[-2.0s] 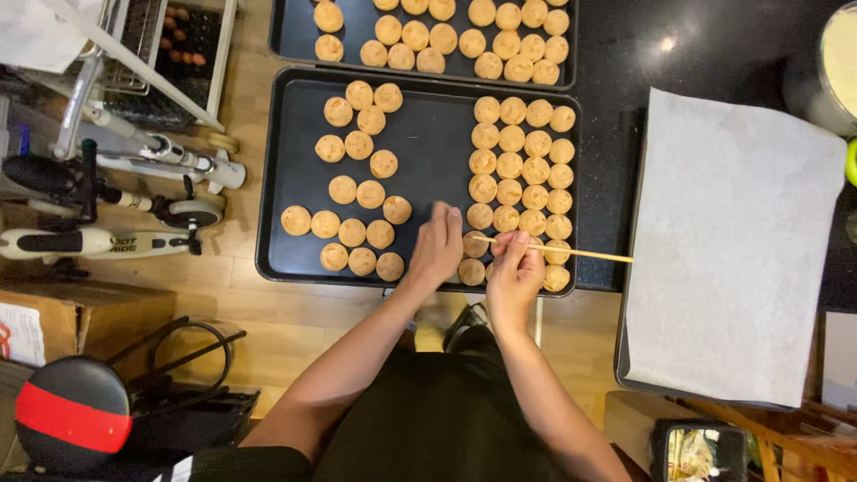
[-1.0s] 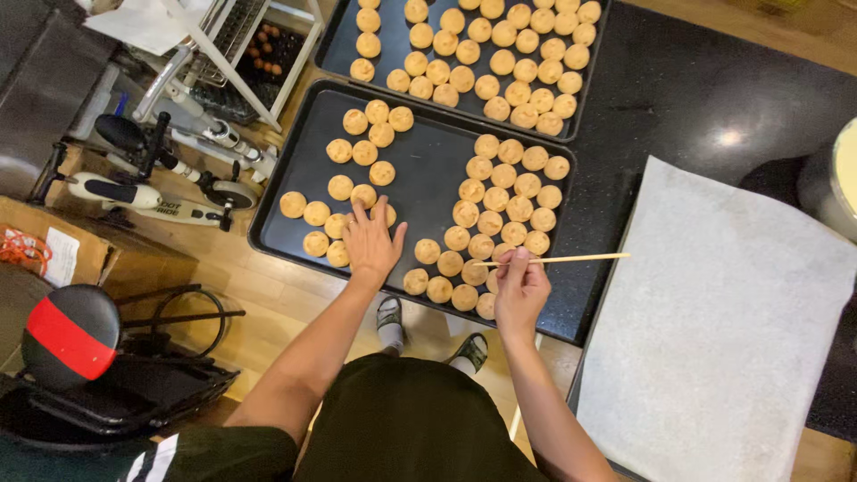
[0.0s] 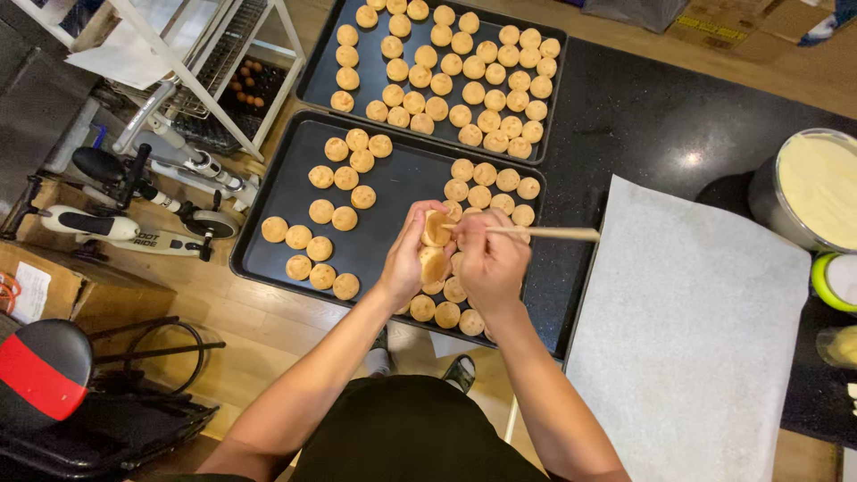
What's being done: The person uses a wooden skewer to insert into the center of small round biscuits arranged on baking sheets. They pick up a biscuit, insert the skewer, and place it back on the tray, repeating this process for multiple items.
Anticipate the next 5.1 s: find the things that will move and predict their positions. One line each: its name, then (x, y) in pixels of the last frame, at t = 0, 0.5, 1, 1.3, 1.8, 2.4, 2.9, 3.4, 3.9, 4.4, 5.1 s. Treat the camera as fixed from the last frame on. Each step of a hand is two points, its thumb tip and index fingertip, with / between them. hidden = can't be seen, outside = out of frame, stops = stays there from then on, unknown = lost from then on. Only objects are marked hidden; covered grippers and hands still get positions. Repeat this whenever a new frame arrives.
wooden skewer: (522, 232) (567, 269) (535, 258) (553, 243) (564, 240) (549, 241) (527, 249) (529, 259) (518, 241) (512, 208) (539, 197)
round golden biscuit: (437, 228) (449, 235) (464, 241) (470, 243) (463, 239) (468, 232) (453, 228) (419, 227) stops
round golden biscuit: (433, 264) (441, 272) (451, 275) (457, 277) (454, 272) (460, 266) (452, 255) (426, 252) (404, 251) stops
round golden biscuit: (363, 197) (363, 197) (363, 197) (363, 197) (363, 197) (363, 197) (363, 197) (363, 197) (370, 207) (440, 204) (463, 222)
round golden biscuit: (344, 218) (344, 218) (344, 218) (344, 218) (344, 218) (344, 218) (344, 218) (344, 218) (347, 218) (435, 240) (456, 254)
left hand: (417, 210)/(445, 211) (432, 219)/(458, 219) (453, 225)/(473, 227) (457, 225)/(481, 228) (448, 219)/(473, 226) (446, 212)/(473, 215) (437, 213)/(459, 215) (431, 220)/(413, 214) (385, 217)/(375, 198) (422, 191)/(447, 188) (471, 218)/(483, 220)
right hand: (474, 217)/(463, 230) (495, 228)/(480, 238) (485, 232)/(476, 243) (505, 230)/(488, 244) (520, 230)/(499, 247) (488, 249)/(475, 265) (488, 240)/(469, 254) (495, 248)/(480, 260) (486, 234)/(470, 248) (465, 195)/(455, 201) (492, 209)/(483, 226)

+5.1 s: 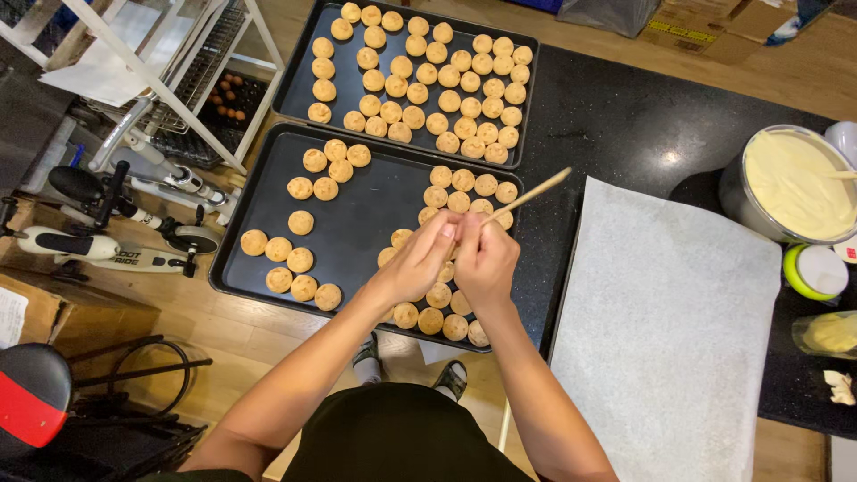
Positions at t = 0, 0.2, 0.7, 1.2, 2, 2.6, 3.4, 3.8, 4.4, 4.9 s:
wooden skewer: (516, 202) (526, 242) (507, 256) (513, 265) (512, 251) (500, 225) (493, 201) (507, 223) (512, 252) (526, 261)
round golden biscuit: (440, 231) (448, 236) (433, 225) (433, 222) (406, 186) (397, 182) stops
round golden biscuit: (436, 263) (442, 267) (432, 261) (436, 258) (411, 229) (394, 210) stops
round golden biscuit: (359, 155) (359, 155) (359, 155) (359, 155) (359, 155) (362, 159) (418, 203) (440, 220) (446, 229) (433, 218)
round golden biscuit: (340, 170) (340, 170) (340, 170) (340, 170) (340, 170) (343, 173) (414, 242) (434, 257) (438, 263) (433, 252)
left hand: (449, 226)/(462, 226) (439, 218)/(463, 220) (412, 203)/(445, 205) (410, 207)/(440, 207) (424, 189)/(404, 182) (376, 164)/(356, 142) (398, 184)/(431, 183) (424, 203)/(453, 203) (434, 209)/(453, 210) (408, 203)/(440, 203)
right hand: (469, 216)/(462, 232) (475, 222)/(462, 234) (453, 246)/(444, 261) (473, 251)/(453, 264) (482, 238)/(465, 251) (469, 220)/(454, 234) (438, 184)/(430, 199) (452, 209)/(445, 220) (468, 228)/(458, 233) (486, 249)/(471, 260)

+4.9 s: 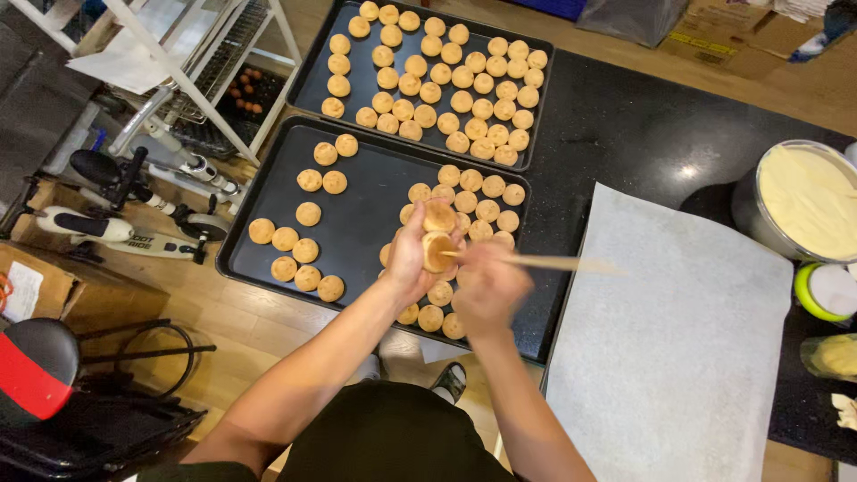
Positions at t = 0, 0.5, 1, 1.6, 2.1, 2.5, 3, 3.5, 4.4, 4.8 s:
wooden skewer: (529, 261) (526, 252) (529, 246) (537, 256) (511, 235) (515, 193) (530, 204) (499, 223) (447, 237) (467, 210)
round golden biscuit: (439, 217) (436, 213) (416, 187) (393, 149) (393, 159) stops
round golden biscuit: (438, 250) (444, 246) (430, 208) (416, 169) stops
round golden biscuit: (345, 145) (345, 145) (345, 145) (345, 145) (342, 147) (396, 169) (410, 197) (427, 215) (374, 208) (380, 209)
round golden biscuit: (325, 154) (325, 154) (325, 154) (325, 154) (318, 156) (393, 199) (404, 236) (392, 239) (374, 245) (381, 246)
left hand: (416, 201)/(447, 202) (414, 201)/(441, 197) (412, 168)/(409, 170) (416, 159)/(395, 152) (360, 152)/(334, 129) (376, 151)/(405, 162) (395, 171)/(432, 191) (427, 193)/(446, 209) (395, 190)/(413, 211) (394, 193)/(413, 213)
right hand: (490, 248)/(475, 258) (478, 238)/(459, 253) (491, 231)/(475, 240) (503, 243)/(485, 257) (476, 230)/(462, 244) (466, 187)/(456, 201) (466, 182)/(452, 202) (447, 200)/(441, 218) (400, 200)/(396, 215) (435, 199)/(414, 214)

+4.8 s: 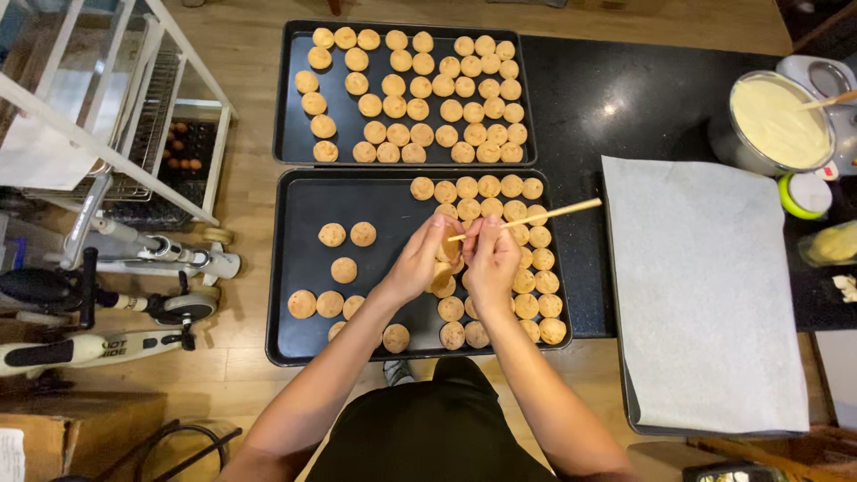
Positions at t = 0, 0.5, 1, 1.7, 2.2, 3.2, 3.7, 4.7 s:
wooden skewer: (525, 220) (522, 225) (501, 280) (516, 264) (544, 251) (482, 216) (483, 229) (576, 266)
round golden biscuit: (450, 244) (438, 236) (422, 228) (415, 217) (410, 200) stops
round golden biscuit: (441, 277) (434, 274) (430, 261) (418, 239) (410, 225) stops
round golden biscuit: (363, 234) (363, 234) (363, 234) (363, 234) (380, 233) (415, 230) (414, 242) (399, 239)
round golden biscuit: (332, 234) (332, 234) (332, 234) (332, 234) (332, 234) (425, 269) (419, 281) (407, 274)
left hand: (439, 220)/(460, 235) (422, 209)/(450, 225) (395, 211)/(434, 224) (416, 206)/(404, 220) (387, 197)/(340, 196) (392, 219)/(423, 217) (398, 222)/(424, 226) (373, 228)/(414, 243)
right hand: (487, 216)/(468, 236) (486, 219)/(467, 236) (446, 260)/(442, 270) (473, 260)/(467, 271) (506, 255)/(503, 273) (436, 217)/(431, 230) (429, 225)/(425, 237) (483, 249)/(464, 261)

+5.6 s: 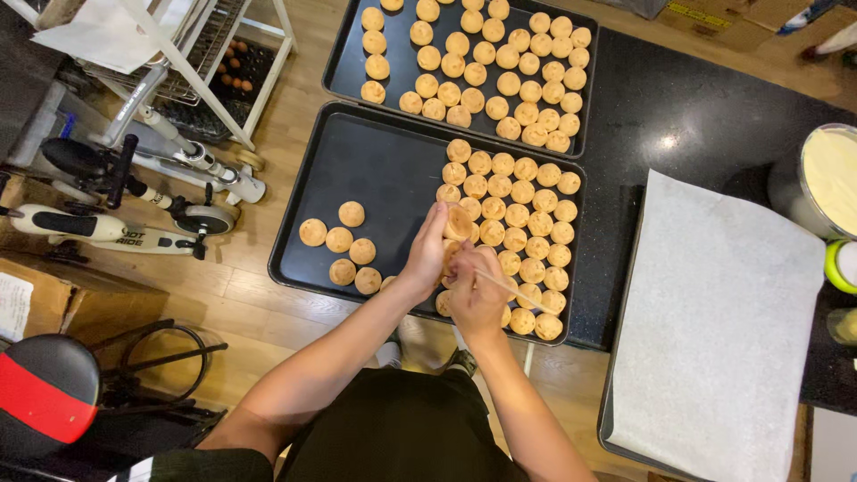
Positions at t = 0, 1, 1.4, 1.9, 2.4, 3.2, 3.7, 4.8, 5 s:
wooden skewer: (506, 287) (528, 254) (537, 269) (536, 258) (525, 254) (552, 230) (572, 258) (544, 236) (589, 290)
round golden biscuit: (457, 222) (442, 222) stops
round golden biscuit: (453, 254) hidden hidden (430, 252) stops
round golden biscuit: (351, 213) (351, 213) (351, 213) (351, 213) (361, 218) (421, 222) (447, 228) (456, 230) (447, 222)
round golden biscuit: (362, 250) (362, 250) (362, 250) (362, 250) (383, 252) (415, 255) (437, 264) (447, 265) (440, 255)
left hand: (439, 205)/(461, 214) (441, 216)/(442, 228) (455, 219)/(424, 214) (443, 252)/(421, 242) (397, 232)/(373, 200) (402, 203)/(426, 207) (430, 206)/(457, 212) (443, 209)/(468, 213) (429, 202)/(456, 208)
right hand: (464, 254)/(456, 266) (497, 247)/(478, 262) (507, 264)/(487, 281) (507, 254)/(489, 271) (497, 251)/(480, 270) (501, 215)/(483, 231) (503, 220)/(487, 234) (496, 219)/(477, 232) (520, 250)/(498, 257)

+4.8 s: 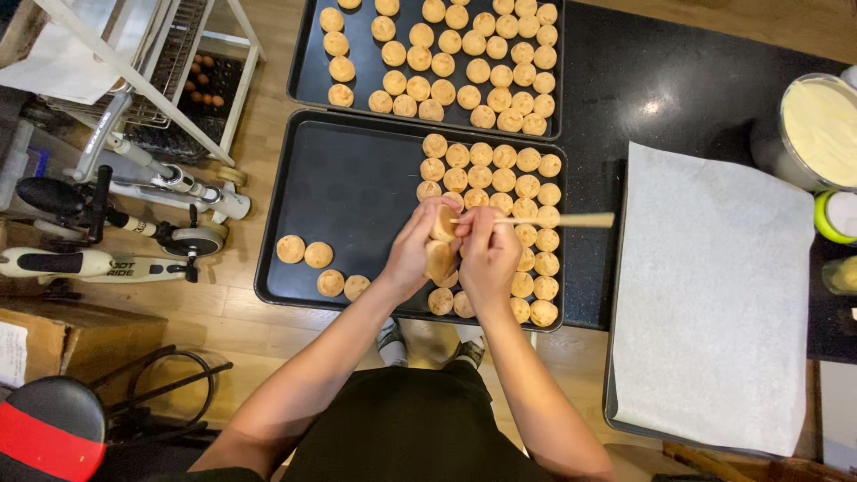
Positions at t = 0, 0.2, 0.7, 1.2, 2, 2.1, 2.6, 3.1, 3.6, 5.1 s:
wooden skewer: (533, 221) (581, 273) (494, 258) (497, 280) (526, 265) (531, 267) (544, 265) (538, 264) (539, 223) (548, 251)
round golden biscuit: (445, 224) (434, 216) (436, 215) (429, 218) (414, 264) (414, 265) (412, 268) (412, 268) (412, 268) hidden
round golden biscuit: (439, 260) (431, 250) (438, 250) (433, 251) (417, 279) (415, 282) (407, 296) (407, 296) (407, 296) hidden
round golden biscuit: (356, 287) (356, 287) (356, 287) (356, 287) (356, 287) (356, 287) (353, 286) (363, 268) (373, 250) (467, 239)
round golden biscuit: (383, 291) (383, 291) (383, 291) (383, 291) (383, 291) (383, 291) (383, 291) (370, 268) (386, 275) (469, 276)
left hand: (429, 203)/(455, 205) (414, 198)/(443, 201) (415, 195)/(441, 197) (411, 197)/(430, 200) (430, 267)/(406, 260) (427, 274)/(399, 256) (401, 292)/(366, 265) (387, 269)/(364, 244) (337, 246)/(370, 231) (440, 225)/(469, 223)
right hand: (483, 209)/(465, 224) (508, 239)/(487, 248) (450, 240)/(446, 256) (458, 248)/(444, 260) (495, 262)/(479, 280) (501, 266)/(485, 284) (515, 266)/(499, 284) (508, 269)/(493, 290) (494, 234)/(477, 253) (504, 261)/(488, 276)

